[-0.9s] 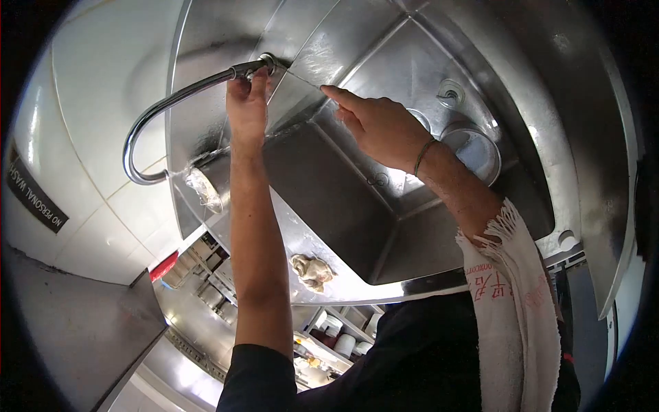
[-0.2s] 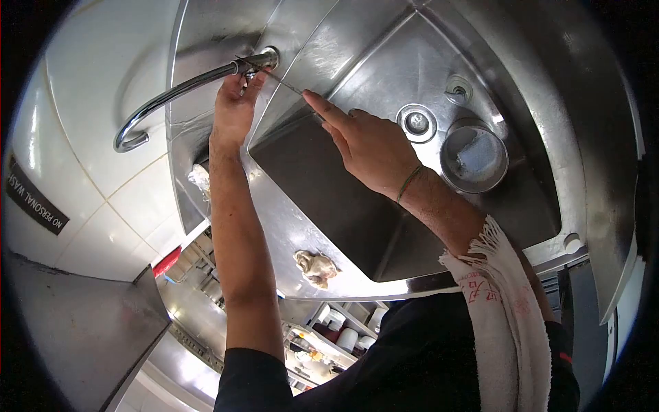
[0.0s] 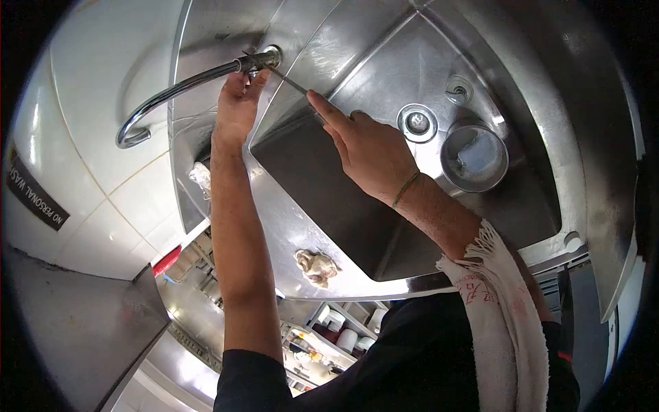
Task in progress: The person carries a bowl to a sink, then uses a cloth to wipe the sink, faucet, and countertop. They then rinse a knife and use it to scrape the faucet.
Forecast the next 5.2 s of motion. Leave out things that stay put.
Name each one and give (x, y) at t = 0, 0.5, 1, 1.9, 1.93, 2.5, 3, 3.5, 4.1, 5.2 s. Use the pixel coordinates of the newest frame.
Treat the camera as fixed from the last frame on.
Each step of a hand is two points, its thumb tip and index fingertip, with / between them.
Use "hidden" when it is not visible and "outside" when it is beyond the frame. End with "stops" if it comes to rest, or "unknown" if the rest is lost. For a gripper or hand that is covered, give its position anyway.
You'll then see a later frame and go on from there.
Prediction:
chrome gooseneck faucet: (179, 89) (180, 85) (165, 96) (183, 80) stops
left hand: (266, 73)/(267, 66) (268, 73)/(266, 70) (139, 135)/(100, 164) (256, 79)/(253, 92) (256, 78)/(254, 91) (256, 78)/(267, 90) (258, 79)/(271, 90) (260, 77)/(258, 95) (264, 76)/(254, 98) (241, 99)/(247, 91)

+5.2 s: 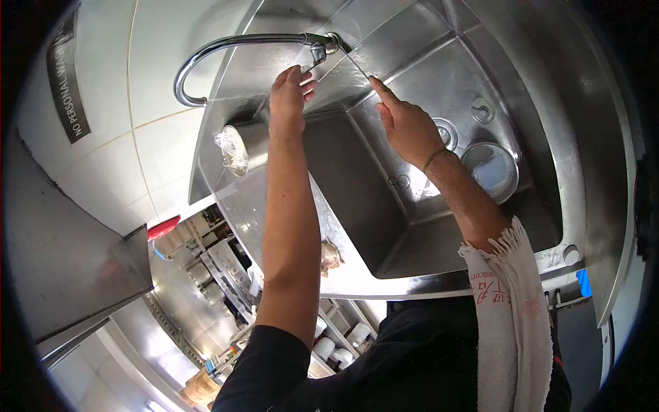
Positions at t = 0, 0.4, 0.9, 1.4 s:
left hand: (296, 70)/(300, 67) (314, 58)/(307, 60) (314, 32)/(307, 46) (303, 29)/(302, 38)

